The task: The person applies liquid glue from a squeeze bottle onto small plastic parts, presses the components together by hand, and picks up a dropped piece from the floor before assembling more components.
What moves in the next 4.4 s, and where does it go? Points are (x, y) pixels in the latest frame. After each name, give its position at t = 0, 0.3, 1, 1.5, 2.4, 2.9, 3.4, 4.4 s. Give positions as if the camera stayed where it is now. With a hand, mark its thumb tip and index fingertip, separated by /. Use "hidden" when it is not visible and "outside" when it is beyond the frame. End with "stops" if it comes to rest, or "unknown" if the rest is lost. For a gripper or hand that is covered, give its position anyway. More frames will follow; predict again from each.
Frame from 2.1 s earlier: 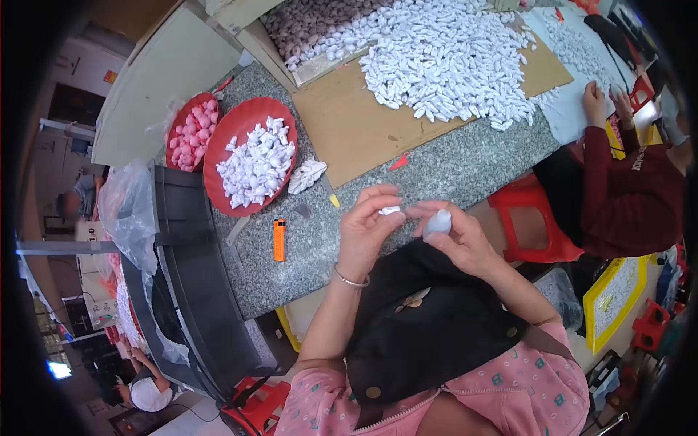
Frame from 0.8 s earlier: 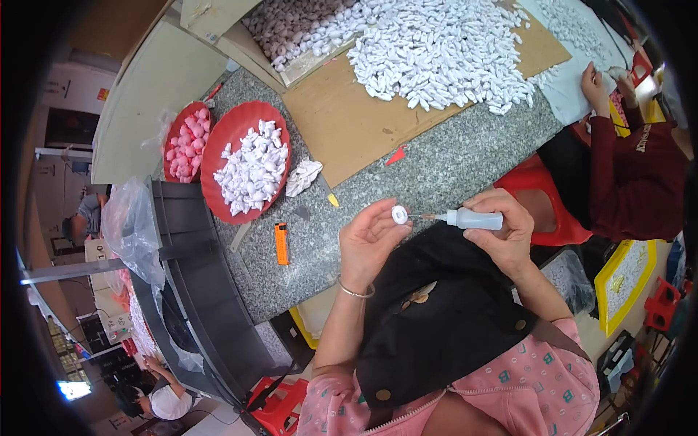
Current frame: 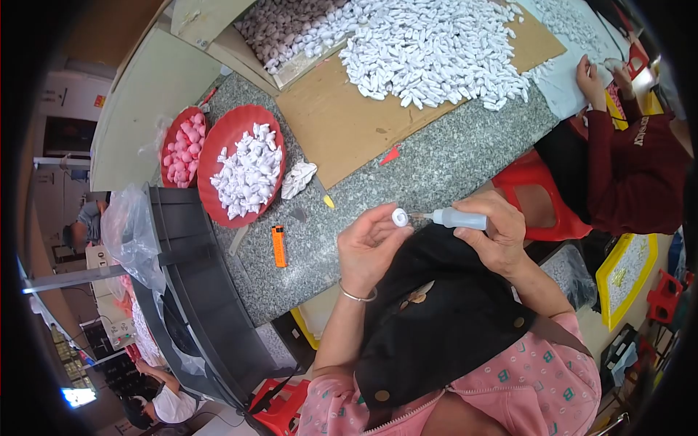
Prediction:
translucent glue squeeze bottle: (458, 219) (458, 219) (457, 220) (459, 216) (475, 183) (454, 157) stops
small rounded white plastic part: (400, 218) (401, 218) (402, 216) (401, 212) (394, 207) (378, 201) (371, 201) (355, 210)
left hand: (406, 231)/(395, 204) (408, 231)/(396, 204) (407, 227)/(397, 203) (404, 223)/(395, 201) (400, 218)/(389, 196) (385, 210)/(373, 190) (378, 211)/(365, 191) (362, 223)/(350, 196)
right hand: (453, 231)/(459, 206) (453, 230)/(459, 207) (453, 231)/(458, 210) (455, 227)/(459, 208) (468, 200)/(471, 170) (471, 159)/(463, 137) (422, 106)/(412, 102) (482, 98)/(477, 92)

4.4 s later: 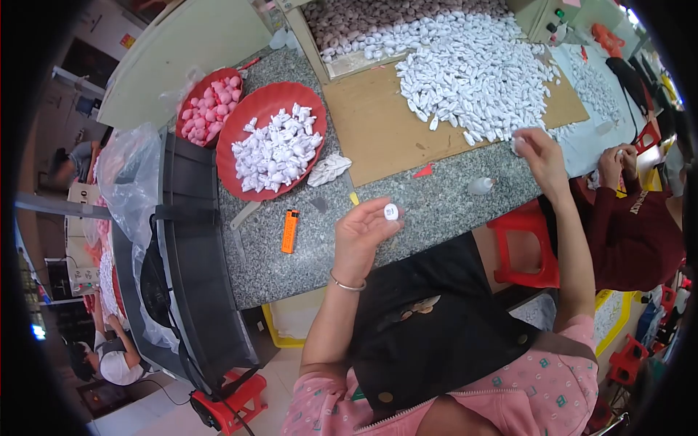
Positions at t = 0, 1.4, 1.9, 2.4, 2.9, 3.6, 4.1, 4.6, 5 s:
small rounded white plastic part: (390, 211) (427, 234) (438, 239) (432, 250) (432, 258) (429, 257) (427, 256) (427, 248) (391, 219)
small tapered white plastic part: (517, 144) (445, 242) (445, 240) (442, 252) (444, 260) (440, 260) (438, 259) (440, 253) (399, 223)
left hand: (395, 225)/(388, 198) (427, 241)/(427, 225) (433, 243)/(439, 230) (427, 259)/(432, 245) (427, 265)/(434, 253) (425, 265)/(431, 254) (424, 264)/(429, 253) (423, 257)/(431, 242) (386, 226)/(385, 209)
right hand: (518, 143)/(515, 136) (456, 246)/(455, 239) (450, 242)/(450, 235) (446, 255)/(443, 251) (445, 264)/(447, 262) (442, 263)/(444, 262) (441, 263)/(440, 260) (442, 258)/(446, 252) (457, 248)/(463, 238)

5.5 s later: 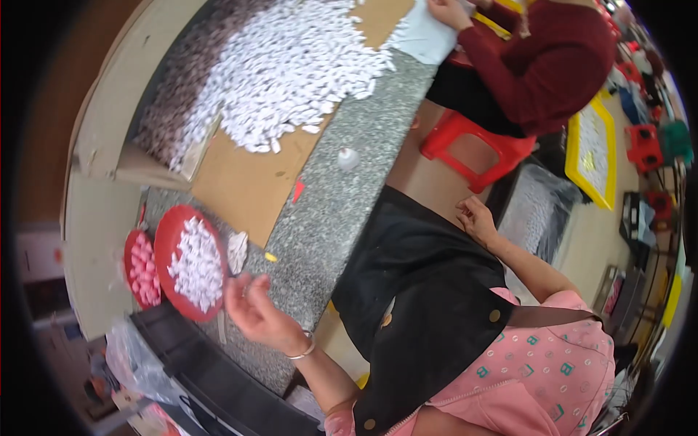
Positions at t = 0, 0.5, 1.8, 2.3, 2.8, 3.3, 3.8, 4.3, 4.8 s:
small rounded white plastic part: hidden hidden (376, 206) (376, 206) (376, 206) (375, 206) (374, 215) (392, 232) (403, 223)
left hand: (258, 288)/(238, 278) (410, 263)/(412, 246) (402, 235)/(402, 237) (394, 225)/(394, 227) (385, 222)/(384, 222) (378, 212)/(373, 203) (372, 217)/(373, 215) (392, 234)/(390, 231) (404, 225)/(403, 223)
right hand: (460, 216)/(460, 209) (444, 217)/(447, 193) (441, 258)/(438, 255) (439, 261)/(436, 259) (440, 259)/(437, 257) (442, 253)/(433, 251) stops

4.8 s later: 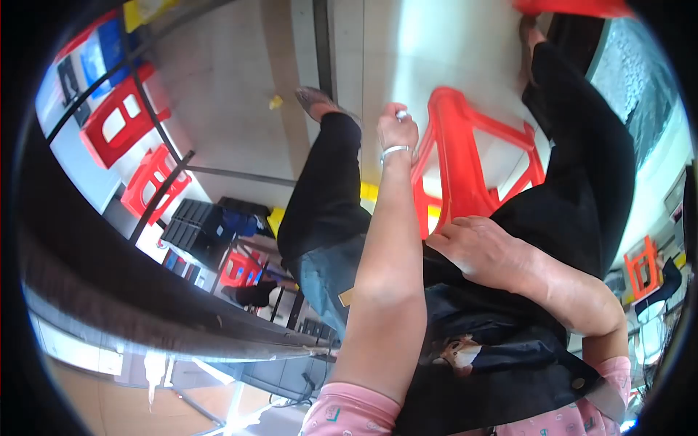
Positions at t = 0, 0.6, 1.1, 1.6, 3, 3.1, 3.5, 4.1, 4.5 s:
translucent glue squeeze bottle: hidden (155, 357) (155, 357) (155, 357) (155, 357) (155, 357) (155, 357) (164, 374) (218, 413)
small rounded white plastic part: (401, 114) (355, 374) hidden hidden (333, 382) (337, 390) (292, 423) (215, 392) (218, 391)
left hand: (405, 116)/(403, 110) (355, 358)/(339, 366) (411, 249)/(415, 250) (341, 221)/(346, 221) (333, 382)/(316, 374) (336, 391)/(317, 383) (308, 420)/(286, 414) (224, 393)/(204, 381) (225, 390)/(208, 384)
right hand: (455, 251)/(439, 241) (636, 253)/(650, 238) (557, 207)/(557, 186) (485, 169)/(499, 149) (366, 399)/(340, 396) (369, 392)/(339, 391) (341, 430)/(319, 426) (181, 375)/(153, 366) (226, 420)/(207, 400)

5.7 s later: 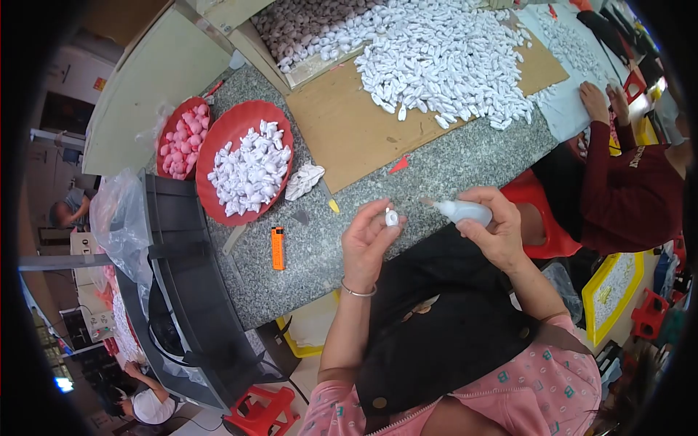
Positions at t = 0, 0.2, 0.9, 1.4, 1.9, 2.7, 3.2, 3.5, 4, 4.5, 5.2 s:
translucent glue squeeze bottle: (467, 213) (461, 218) (456, 227) (457, 228) (457, 228) (456, 231) (456, 229) (470, 192) (447, 177) stops
small rounded white plastic part: (392, 218) (390, 220) (396, 225) (400, 227) (401, 227) (401, 226) (398, 228) (383, 222) (373, 222) (374, 227) (390, 240)
left hand: (396, 229)/(390, 208) (399, 232)/(388, 208) (404, 235)/(392, 216) (409, 237)/(398, 218) (410, 238)/(398, 218) (407, 235)/(398, 218) (406, 236)/(398, 219) (392, 232)/(381, 213) (381, 235)/(369, 210) (382, 241)/(372, 218) (399, 250)/(386, 231)
right hand: (458, 226)/(459, 197) (452, 231)/(460, 206) (451, 239)/(458, 216) (452, 239)/(459, 219) (452, 240)/(459, 220) (450, 241)/(454, 224) (451, 237)/(456, 223) (458, 205)/(463, 173) (465, 148)/(461, 131) (453, 132)/(443, 124) (476, 140)/(464, 130)

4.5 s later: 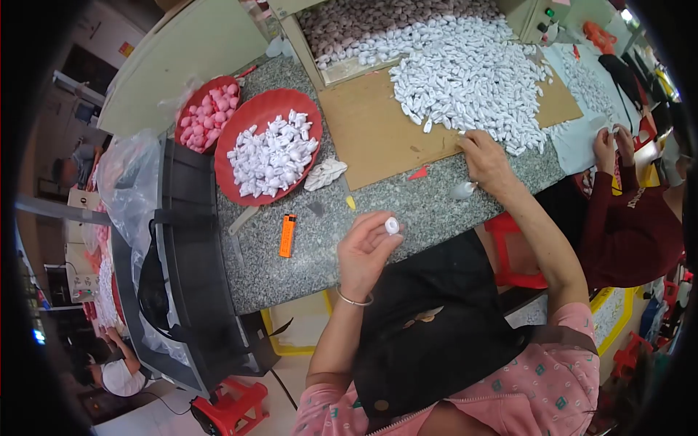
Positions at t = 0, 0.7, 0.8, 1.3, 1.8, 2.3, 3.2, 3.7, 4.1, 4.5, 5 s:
translucent glue squeeze bottle: (462, 191) (462, 191) (462, 191) (462, 191) (462, 191) (462, 191) (462, 191) (462, 191) (470, 182) (472, 181) (463, 221)
small rounded white plastic part: (392, 226) (404, 240) (402, 240) (403, 242) (420, 248) (429, 257) (422, 266) (352, 224) hidden hidden hidden
small tapered white plastic part: hidden (484, 156) (482, 163) (465, 201) (442, 247) (437, 253) (427, 268) (364, 219) hidden hidden hidden
small rounded white plastic part: hidden hidden hidden hidden hidden hidden hidden hidden hidden (355, 58) (422, 204)
left hand: (397, 240)/(390, 216) (411, 250)/(403, 230) (409, 251)/(401, 231) (409, 252)/(402, 233) (422, 255)/(419, 239) (429, 262)/(430, 246) (421, 272)/(423, 263) (351, 232)/(348, 216) (352, 72)/(352, 64) (358, 62)/(354, 50) (418, 209)/(417, 189)
right hand: (472, 150)/(465, 142) (492, 161)/(483, 150) (491, 160)/(483, 150) (500, 169)/(496, 160) (451, 250)/(448, 241) (441, 256)/(440, 249) (433, 270)/(435, 267) (460, 232)/(479, 209) (462, 190)/(468, 175) (466, 187)/(472, 174) (459, 228)/(453, 204)

